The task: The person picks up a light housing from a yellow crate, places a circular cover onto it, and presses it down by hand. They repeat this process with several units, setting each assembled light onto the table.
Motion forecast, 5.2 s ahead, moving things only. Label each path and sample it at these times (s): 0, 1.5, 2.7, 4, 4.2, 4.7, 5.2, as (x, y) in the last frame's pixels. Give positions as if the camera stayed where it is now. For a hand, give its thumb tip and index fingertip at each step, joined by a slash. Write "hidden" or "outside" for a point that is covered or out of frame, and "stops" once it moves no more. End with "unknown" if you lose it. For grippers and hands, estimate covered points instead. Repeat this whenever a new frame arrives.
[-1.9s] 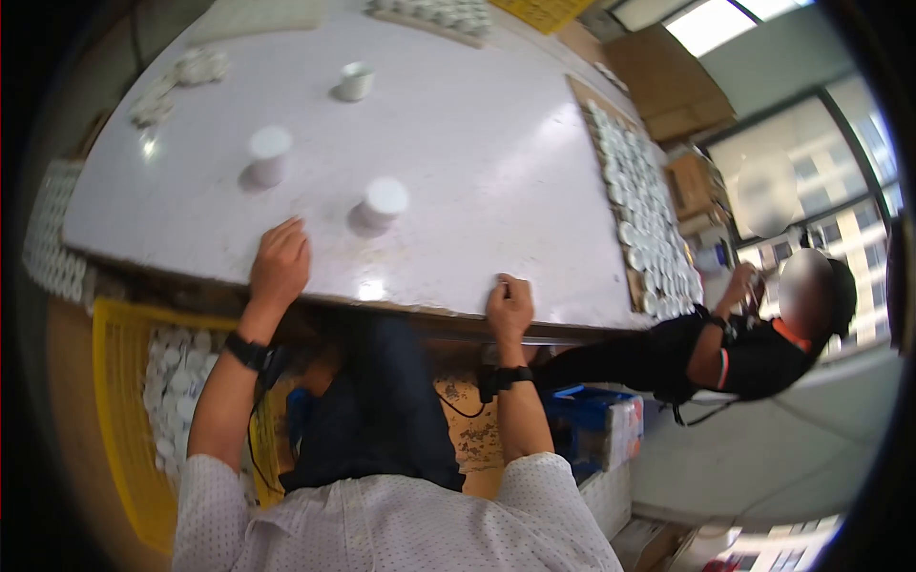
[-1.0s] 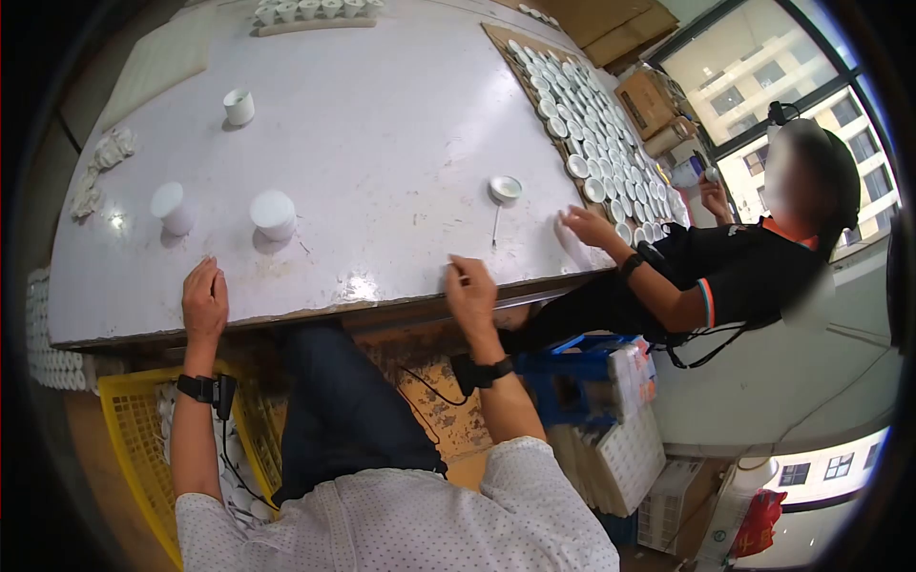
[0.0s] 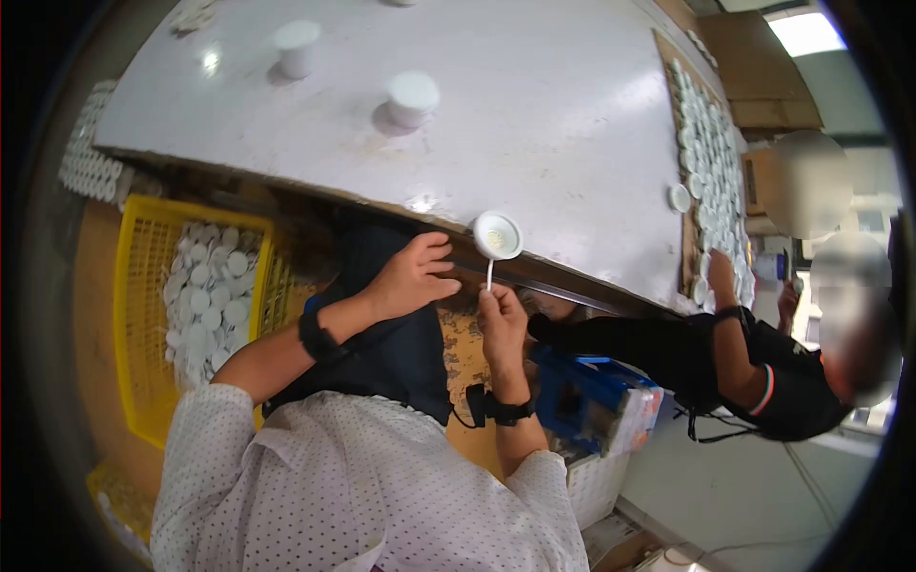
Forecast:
white round light housing with wire: (497, 236) (339, 260) (300, 269) (320, 263) (314, 267) stops
white circular cover: hidden (409, 91) (447, 93) (346, 262) (333, 262) stops
left hand: (450, 284)/(444, 239) (380, 278)/(354, 221) (344, 290)/(313, 235) (355, 290)/(337, 224) (348, 288)/(339, 229) (338, 269)/(338, 234) (340, 261)/(341, 236)
right hand: (484, 290)/(480, 288) (428, 212)/(437, 195) (469, 98)/(467, 106) (383, 268)/(369, 260) (373, 279)/(354, 268) (371, 289)/(345, 273) (369, 290)/(348, 277)

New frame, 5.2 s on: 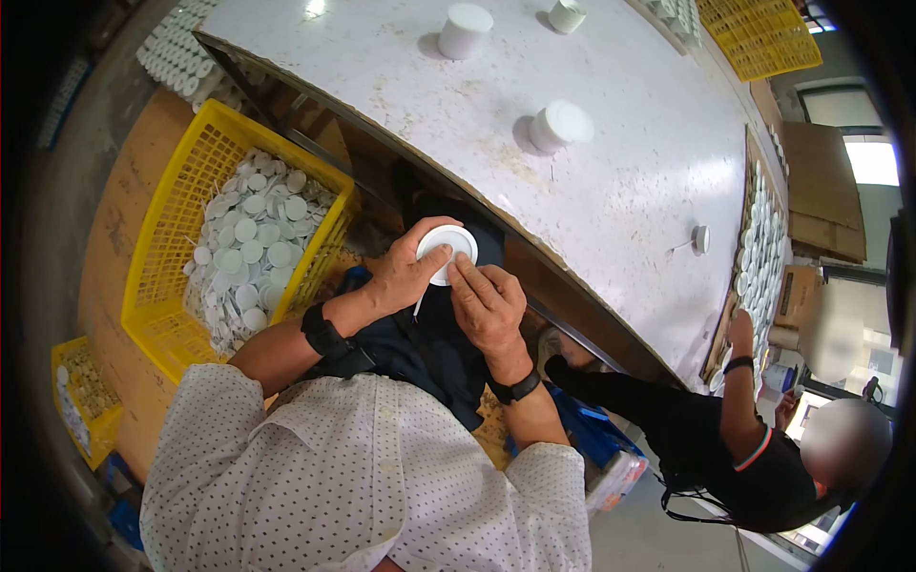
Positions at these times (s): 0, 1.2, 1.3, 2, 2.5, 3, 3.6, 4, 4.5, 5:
white round light housing with wire: (700, 239) (658, 229) (643, 235) (538, 238) (478, 230) (430, 209) (481, 216) (498, 236) (492, 242) (486, 237)
white circular cover: hidden hidden hidden (569, 121) (569, 121) (588, 134) (517, 216) (493, 235) (486, 240) (465, 238)
left hand: (448, 249)/(454, 226) (258, 227)/(254, 218) (287, 222)/(288, 215) (521, 280)/(515, 224) (483, 264)/(471, 203) (445, 251)/(435, 190) (470, 252)/(476, 191) (495, 257)/(495, 210) (482, 240)/(488, 209) (465, 228)/(471, 206)
right hand: (463, 285)/(454, 267) (639, 282)/(641, 289) (625, 293)/(628, 299) (502, 313)/(502, 317) (575, 205)/(574, 218) (598, 144)/(593, 157) (537, 239)/(539, 224) (506, 266)/(502, 243) (498, 272)/(493, 248) (519, 271)/(525, 248)

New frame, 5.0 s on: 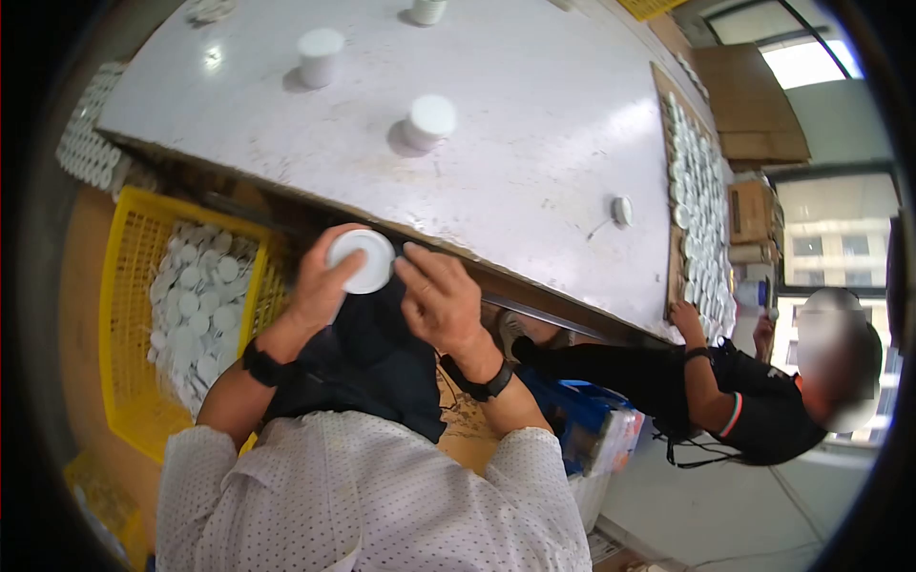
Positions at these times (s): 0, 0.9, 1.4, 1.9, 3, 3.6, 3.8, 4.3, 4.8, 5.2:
white round light housing with wire: (620, 212) (549, 214) (486, 230) (377, 239) (288, 270) (317, 270) (318, 279) (311, 277) (305, 284) (291, 272)
white circular cover: (434, 114) (434, 114) (434, 114) (434, 114) (457, 128) (395, 246) (367, 257) (348, 258) (344, 264) (315, 261)
left hand: (358, 252)/(360, 229) (177, 316)/(167, 309) (269, 265)/(271, 251) (415, 271)/(392, 222) (341, 285)/(318, 241) (363, 282)/(348, 225) (368, 282)/(355, 226) (348, 259)/(347, 228) (341, 263)/(342, 232) (306, 246)/(312, 232)
right hand: (420, 279)/(415, 256) (548, 281)/(555, 286) (480, 302)/(479, 307) (397, 325)/(400, 329) (471, 131)/(469, 143) (419, 255)/(410, 238) (394, 272)/(380, 258) (373, 281)/(355, 261) (367, 288)/(350, 269) (364, 296)/(349, 274)

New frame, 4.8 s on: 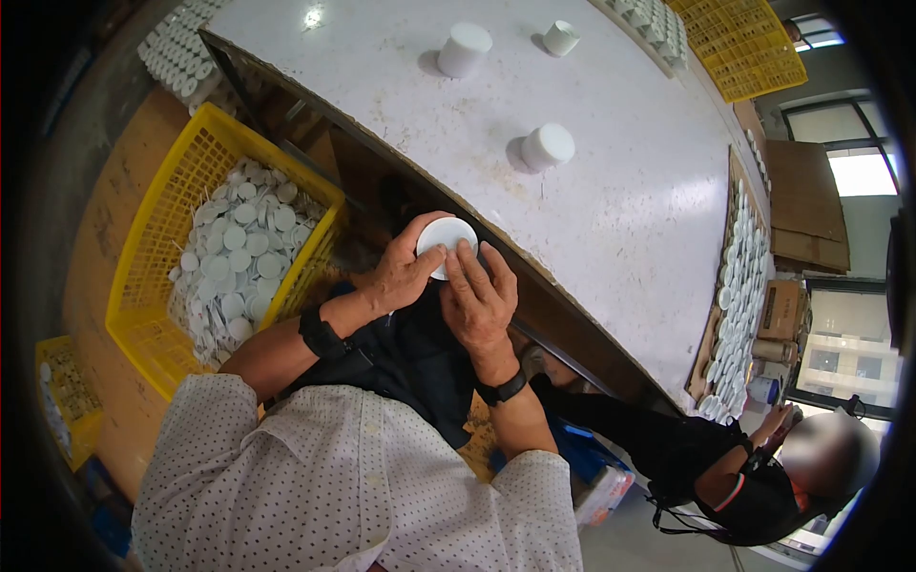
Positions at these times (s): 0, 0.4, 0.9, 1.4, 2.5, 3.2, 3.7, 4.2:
white round light housing with wire: (447, 247) (409, 237) hidden hidden hidden hidden hidden hidden
white round light housing with wire: hidden hidden hidden hidden hidden (676, 273) (572, 285) (492, 261)
white circular cover: (447, 247) (409, 237) hidden hidden hidden hidden hidden hidden
left hand: (443, 246)/(450, 217) (405, 219)/(411, 208) (244, 255)/(241, 241) (287, 242)/(289, 252) (401, 278)/(405, 259) (395, 283)/(399, 273) (489, 316)/(502, 279) (500, 290)/(499, 232)
right hand: (456, 278)/(453, 254) (450, 285)/(450, 258) (442, 294)/(444, 274) (444, 298)/(443, 276) (617, 310)/(624, 304) (654, 293)/(653, 304) (549, 335)/(540, 330) (480, 333)/(484, 322)

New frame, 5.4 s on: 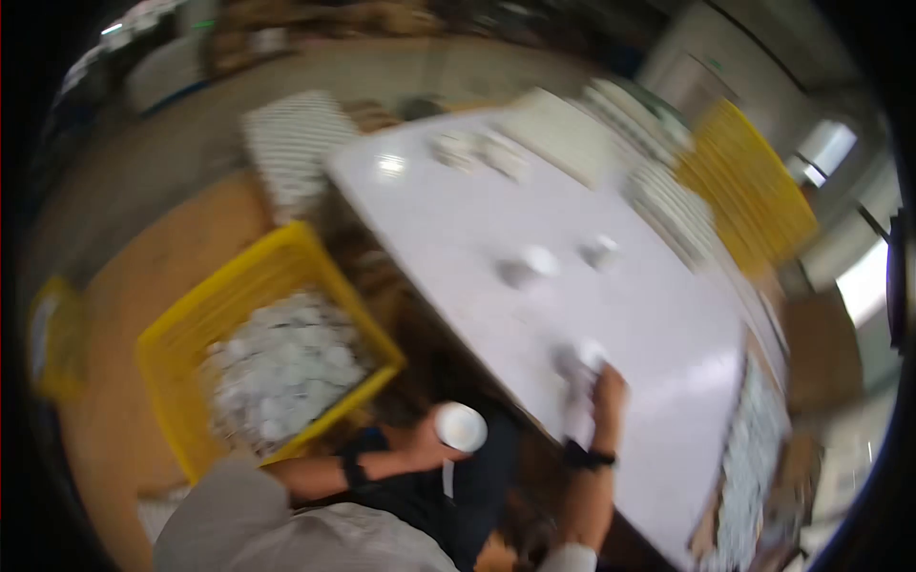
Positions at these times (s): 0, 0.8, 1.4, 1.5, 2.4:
white round light housing with wire: (459, 428) (462, 432) (479, 428) (479, 427) (486, 438)
white circular cover: hidden (605, 365) (561, 410) (551, 416) (489, 436)
left hand: (469, 451)/(459, 409) (465, 453)/(467, 412) (481, 453)/(485, 406) (482, 452)/(486, 405) (486, 443)/(496, 413)
right hand: (607, 366)/(595, 384) (608, 376)/(609, 379) (572, 414)/(564, 415) (561, 421)/(554, 423) (495, 437)/(505, 441)

